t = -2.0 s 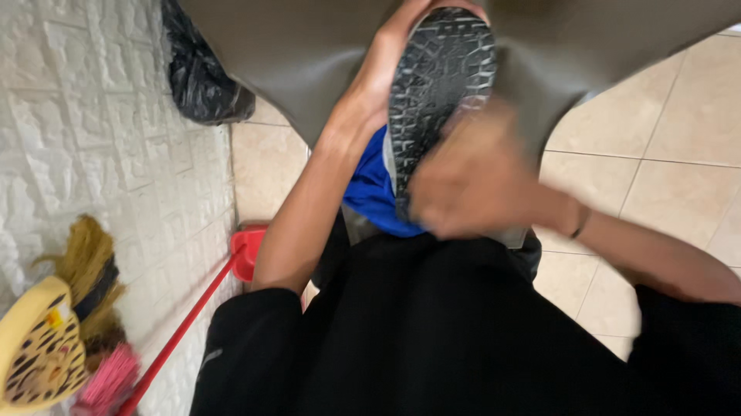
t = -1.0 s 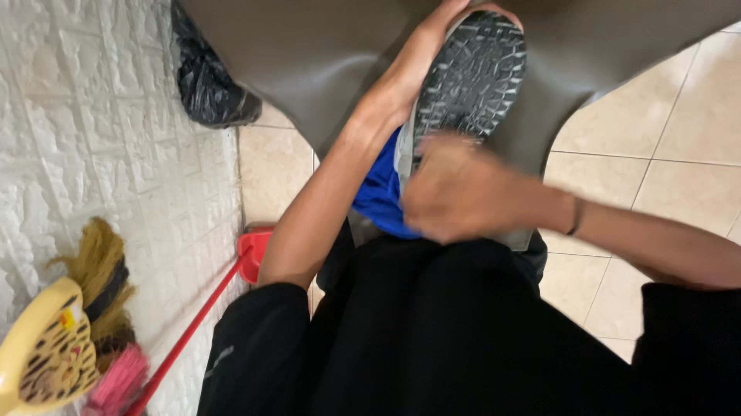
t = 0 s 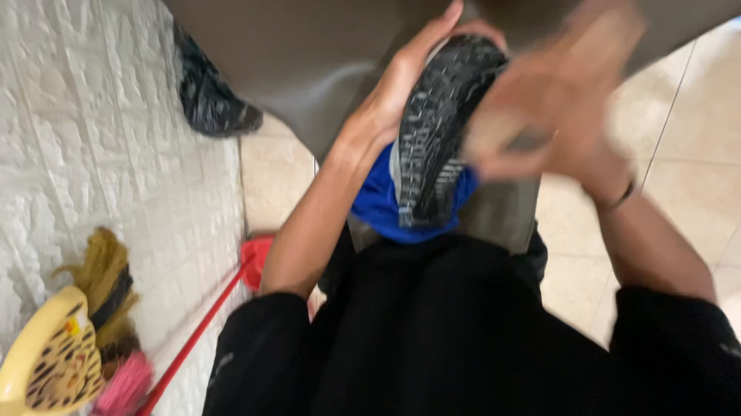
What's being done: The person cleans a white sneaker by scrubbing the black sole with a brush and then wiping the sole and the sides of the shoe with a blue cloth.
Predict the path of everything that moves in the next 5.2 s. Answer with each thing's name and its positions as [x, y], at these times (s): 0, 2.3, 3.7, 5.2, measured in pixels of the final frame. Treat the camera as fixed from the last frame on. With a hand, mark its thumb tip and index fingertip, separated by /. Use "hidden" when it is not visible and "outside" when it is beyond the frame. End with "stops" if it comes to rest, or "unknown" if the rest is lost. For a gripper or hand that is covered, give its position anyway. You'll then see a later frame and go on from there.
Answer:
white sneaker with black sole: [440, 129] [445, 133] [403, 126] [414, 158]
wooden brush with black bristles: [550, 87] [547, 105] [495, 91] [458, 147]
left hand: [456, 5]/[497, 50] [458, 4]/[501, 55] [329, 0]/[422, 48] [407, 66]/[493, 97]
right hand: [461, 189]/[456, 146] [472, 168]/[477, 126] [449, 150]/[444, 77] [448, 201]/[430, 179]

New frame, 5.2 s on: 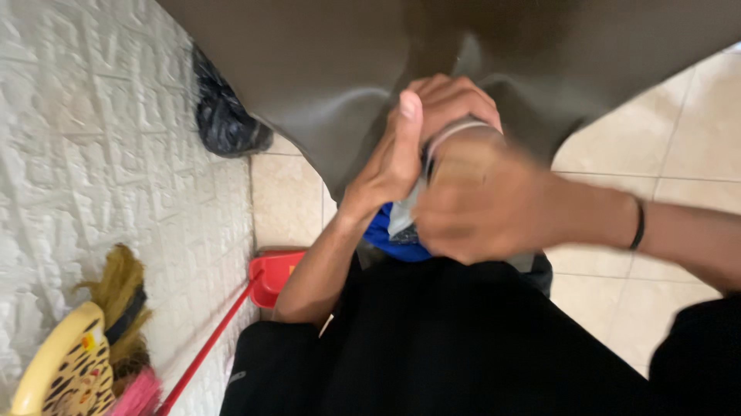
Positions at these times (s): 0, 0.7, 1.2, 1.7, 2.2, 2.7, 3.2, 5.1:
white sneaker with black sole: [419, 183] [428, 181] [436, 168] [434, 172] [441, 198] [431, 165] [443, 169] [439, 166]
wooden brush with black bristles: [461, 171] [525, 93] [623, 41] [475, 169] [475, 148] [577, 120] [513, 158] [483, 176]
left hand: [412, 103]/[492, 126] [417, 91]/[495, 129] [372, 111]/[458, 107] [392, 118]/[462, 106] [415, 144]/[484, 119] [365, 108]/[447, 105] [402, 122]/[472, 126] [446, 100]/[478, 90]
right hand: [452, 222]/[435, 201] [436, 179]/[451, 156] [730, 55]/[638, 8] [452, 183]/[485, 162] [446, 165]/[485, 143] [588, 149]/[593, 88] [444, 192]/[469, 168] [447, 263]/[461, 155]

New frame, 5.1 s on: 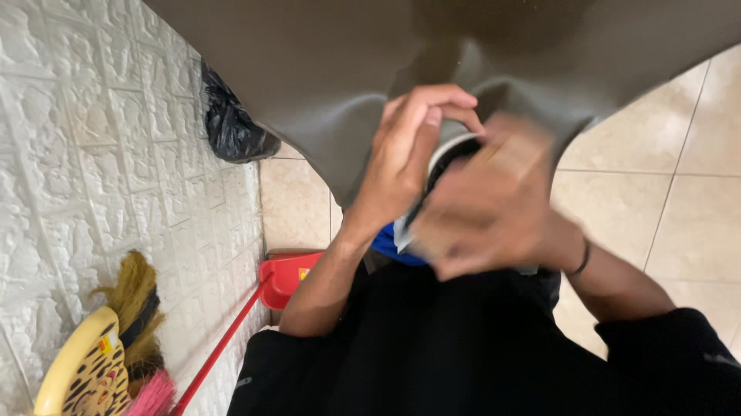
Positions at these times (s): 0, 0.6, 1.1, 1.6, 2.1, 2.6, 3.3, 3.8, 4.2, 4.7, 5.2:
white sneaker with black sole: [433, 178] [430, 180] [411, 197] [411, 208] [421, 178] [434, 186] [428, 190] [426, 210] [429, 220] [419, 185] [436, 197]
wooden brush with black bristles: [480, 185] [524, 138] [502, 128] [500, 136] [588, 58] [502, 153] [496, 159] [462, 177] [462, 178] [471, 201] [502, 148]
left hand: [438, 113]/[471, 102] [427, 104]/[463, 98] [429, 105]/[466, 95] [436, 107]/[473, 99] [392, 98]/[426, 85] [412, 109]/[446, 94] [405, 108]/[438, 93] [429, 110]/[466, 96] [443, 116]/[476, 95] [390, 106]/[421, 87] [418, 121]/[452, 102]
right hand: [446, 271]/[458, 164] [453, 199]/[466, 167] [431, 212]/[437, 166] [450, 221]/[436, 181] [666, 66]/[600, 13] [464, 184]/[497, 153] [462, 178]/[491, 159] [438, 195]/[486, 156] [433, 197]/[480, 156] [441, 212]/[484, 172] [462, 180]/[513, 143]

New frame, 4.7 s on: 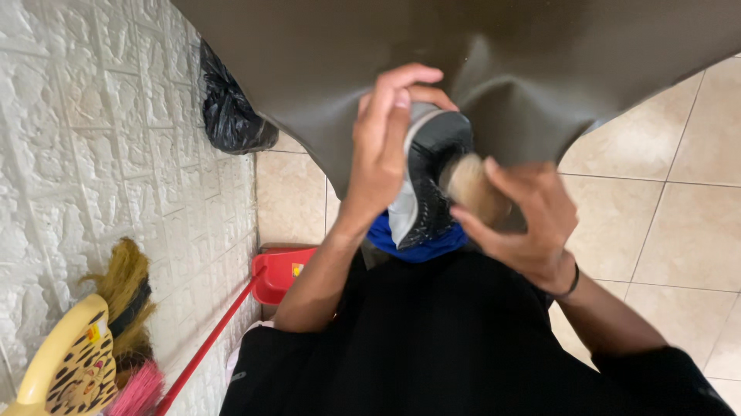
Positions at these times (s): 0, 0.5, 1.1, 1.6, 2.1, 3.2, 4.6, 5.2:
white sneaker with black sole: [428, 176] [446, 187] [443, 170] [446, 168] [438, 177] [445, 182] [411, 192] [234, 221]
wooden brush with black bristles: [478, 194] [513, 141] [456, 205] [460, 206] [482, 194] [519, 138] hidden hidden
blue cloth: [419, 248] [419, 248] [419, 248] [419, 248] [419, 248] [419, 248] [419, 248] [406, 201]
left hand: [403, 93]/[435, 75] [431, 109]/[465, 91] [427, 99]/[461, 84] [426, 97]/[461, 81] [432, 101]/[468, 81] [416, 111]/[450, 91] [326, 151]/[417, 137] [18, 253]/[135, 187]
right hand: [447, 205]/[493, 166] [470, 173]/[525, 136] [468, 208]/[477, 177] [454, 204]/[471, 179] [455, 208]/[498, 168] [485, 155]/[538, 125] unknown

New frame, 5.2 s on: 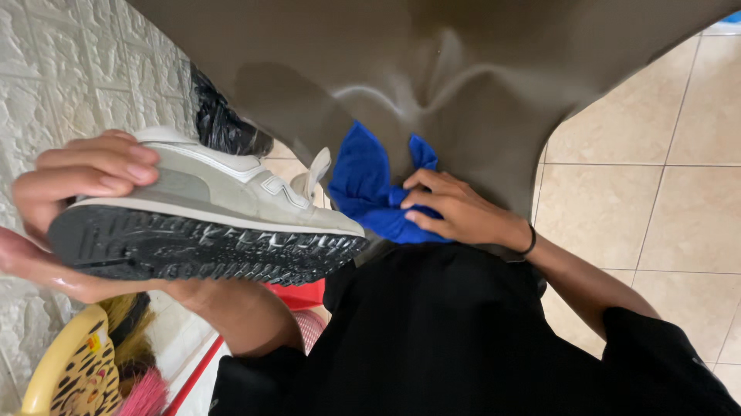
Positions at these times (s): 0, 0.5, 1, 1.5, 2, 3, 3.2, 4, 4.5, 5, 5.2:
white sneaker with black sole: [208, 220] [367, 201] [370, 192] [377, 196] [367, 192] [361, 196] [365, 193] [376, 196] [380, 182] [357, 207] [347, 181]
blue cloth: [380, 194] [573, 86] outside outside outside outside [598, 11] [431, 103] [471, 179] [360, 172] [390, 191]
left hand: outside/[109, 190] [281, 133]/[367, 146] [292, 122]/[371, 141] [293, 129]/[370, 143] [286, 124]/[366, 142] [275, 128]/[357, 144] [284, 124]/[364, 142] [293, 129]/[381, 146] [313, 115]/[395, 121] [299, 163]/[367, 130] [275, 156]/[369, 132]
right hand: [412, 215]/[406, 208] [640, 82]/[662, 45] outside [348, 17]/outside outside [413, 39]/outside [559, 58]/[610, 12] [394, 158]/[386, 138] [495, 204]/[475, 165] [376, 222]/[384, 189] [395, 255]/[394, 222]

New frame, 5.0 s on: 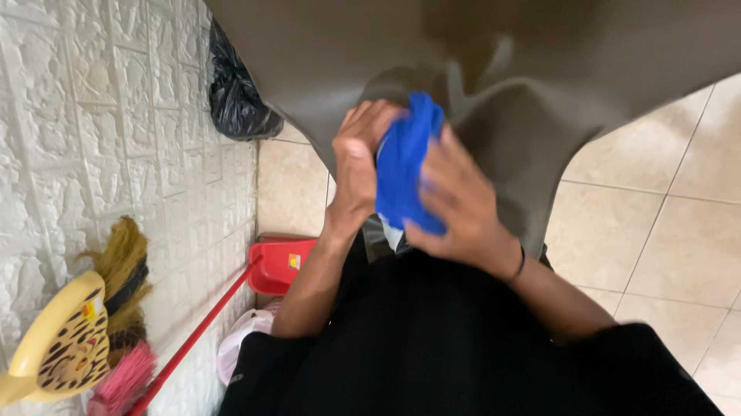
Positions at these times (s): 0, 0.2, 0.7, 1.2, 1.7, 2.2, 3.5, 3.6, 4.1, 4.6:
white sneaker with black sole: [391, 202] [389, 174] [387, 180] [393, 180] [401, 177] [408, 174] [396, 182] [398, 181] [393, 180] [392, 183]
blue cloth: [410, 168] [429, 189] [402, 192] [417, 189] [428, 186] [424, 199] [448, 201] [450, 195] stops
left hand: [343, 150]/[409, 124] [323, 140]/[415, 126] [336, 142]/[420, 143] [349, 155]/[430, 147] [354, 133]/[438, 135] [370, 154]/[444, 92] [329, 123]/[405, 82] [336, 125]/[412, 83] [328, 126]/[400, 85] [325, 125]/[396, 89]
right hand: [405, 220]/[418, 187] [415, 254]/[417, 221] [381, 249]/[390, 194] [398, 250]/[406, 212] [388, 232]/[392, 160] [413, 232]/[415, 172] [407, 239]/[403, 203] [398, 224]/[403, 183] [395, 231]/[407, 181] [417, 218]/[420, 178]

